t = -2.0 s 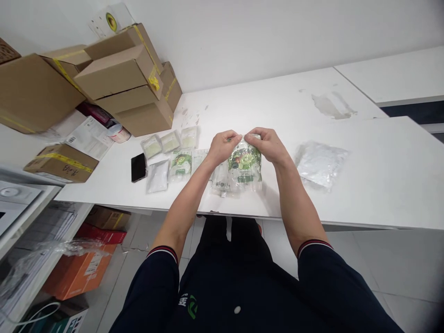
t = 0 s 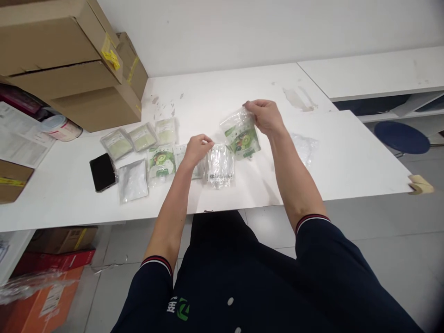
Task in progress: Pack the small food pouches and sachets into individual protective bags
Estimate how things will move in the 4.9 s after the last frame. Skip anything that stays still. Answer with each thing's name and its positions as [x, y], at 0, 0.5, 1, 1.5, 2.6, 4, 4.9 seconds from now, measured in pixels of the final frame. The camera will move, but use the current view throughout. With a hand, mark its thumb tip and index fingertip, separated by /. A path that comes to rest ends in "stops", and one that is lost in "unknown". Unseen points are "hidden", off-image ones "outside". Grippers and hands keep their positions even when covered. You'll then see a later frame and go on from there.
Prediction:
white-backed spout pouch: [221, 167] [214, 140] [206, 151] stops
green kiwi spout pouch: [162, 165] [162, 165] [162, 165] [162, 165] [162, 165] [162, 165] [170, 172]
silver foil pouch: [133, 181] [133, 181] [133, 181] [133, 181] [133, 181] [133, 181] [142, 171]
yellow sachet with silver back: [303, 151] [303, 151] [303, 151] hidden hidden [211, 140] [211, 140]
clear plastic bag: [239, 130] [254, 68] hidden hidden hidden hidden hidden
clear plastic bag: [221, 165] [211, 116] [229, 129] [234, 158] hidden [288, 150] [288, 150]
left hand: [214, 144]/[212, 145] [198, 82]/[193, 87] [204, 115]/[205, 111] [219, 138]/[221, 136] [184, 149]/[180, 144] [164, 135]/[157, 138] [153, 177]/[132, 159]
right hand: [245, 103]/[245, 110] [268, 41]/[271, 37] unknown

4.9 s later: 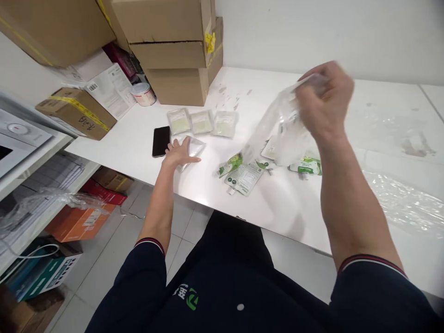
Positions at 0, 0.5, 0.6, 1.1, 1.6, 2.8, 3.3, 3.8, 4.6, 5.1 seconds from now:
silver foil pouch: [192, 151] [210, 139] [214, 141] [229, 153] stops
pale yellow sachet: [179, 121] [179, 121] [179, 121] [179, 121] [179, 121] [179, 121] [179, 118] [190, 113] [233, 120] [233, 120]
pale yellow sachet: [201, 122] [201, 122] [201, 122] [201, 122] [201, 122] [208, 129] [213, 150] stops
pale yellow sachet: [224, 124] [224, 124] [224, 124] [224, 124] [223, 121] hidden [253, 150] hidden hidden hidden
left hand: [200, 160]/[188, 136] [209, 146]/[205, 122] [210, 156]/[210, 129] [215, 137]/[218, 127] [210, 141]/[213, 140] [202, 139]/[197, 125] [190, 132]/[185, 125] [173, 122]/[177, 123] [195, 146]/[194, 140] [209, 156]/[202, 145]
right hand: [303, 85]/[293, 82] [236, 139]/[241, 125] [246, 125]/[244, 120] unknown

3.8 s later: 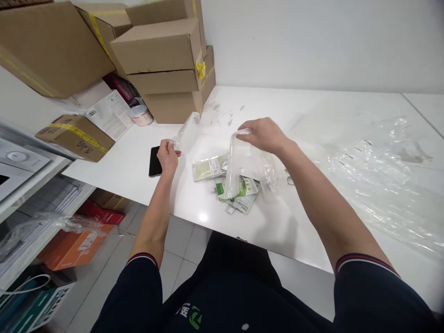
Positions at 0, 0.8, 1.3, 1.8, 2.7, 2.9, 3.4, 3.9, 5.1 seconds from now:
white-backed spout pouch: [243, 201] [243, 201] [243, 201] [254, 188] [270, 166] stops
green kiwi spout pouch: [236, 188] [236, 188] [236, 188] [249, 182] [249, 159] stops
pale yellow sachet: [186, 132] [228, 136] stops
pale yellow sachet: [209, 168] [207, 169] [208, 167] [244, 140] stops
yellow sachet with silver back: [310, 178] [310, 178] [310, 178] [310, 178] [310, 178] [310, 178] [310, 178] [310, 178] [274, 176]
clear plastic bag: hidden hidden hidden hidden [248, 185] [234, 200] [234, 203] [246, 210] [206, 206]
left hand: [170, 142]/[173, 143] [192, 165]/[191, 159] [206, 173]/[199, 163] [254, 202]/[242, 172] [235, 184]/[234, 179] [218, 185]/[217, 187] [209, 189]/[203, 181] [195, 191]/[193, 197] [204, 237]/[210, 234]
right hand: [238, 136]/[236, 127] [294, 57]/[290, 68] unknown

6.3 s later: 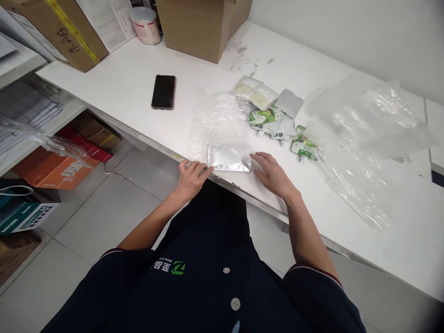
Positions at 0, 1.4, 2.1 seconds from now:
yellow sachet with silver back: [230, 158] [232, 145] [226, 143]
clear plastic bag: [219, 130] [229, 125] [227, 139]
left hand: [200, 171]/[214, 168] [206, 150]/[225, 138] [204, 131]/[206, 127]
right hand: [256, 170]/[250, 156] [246, 145]/[252, 146] [241, 150]/[244, 157]

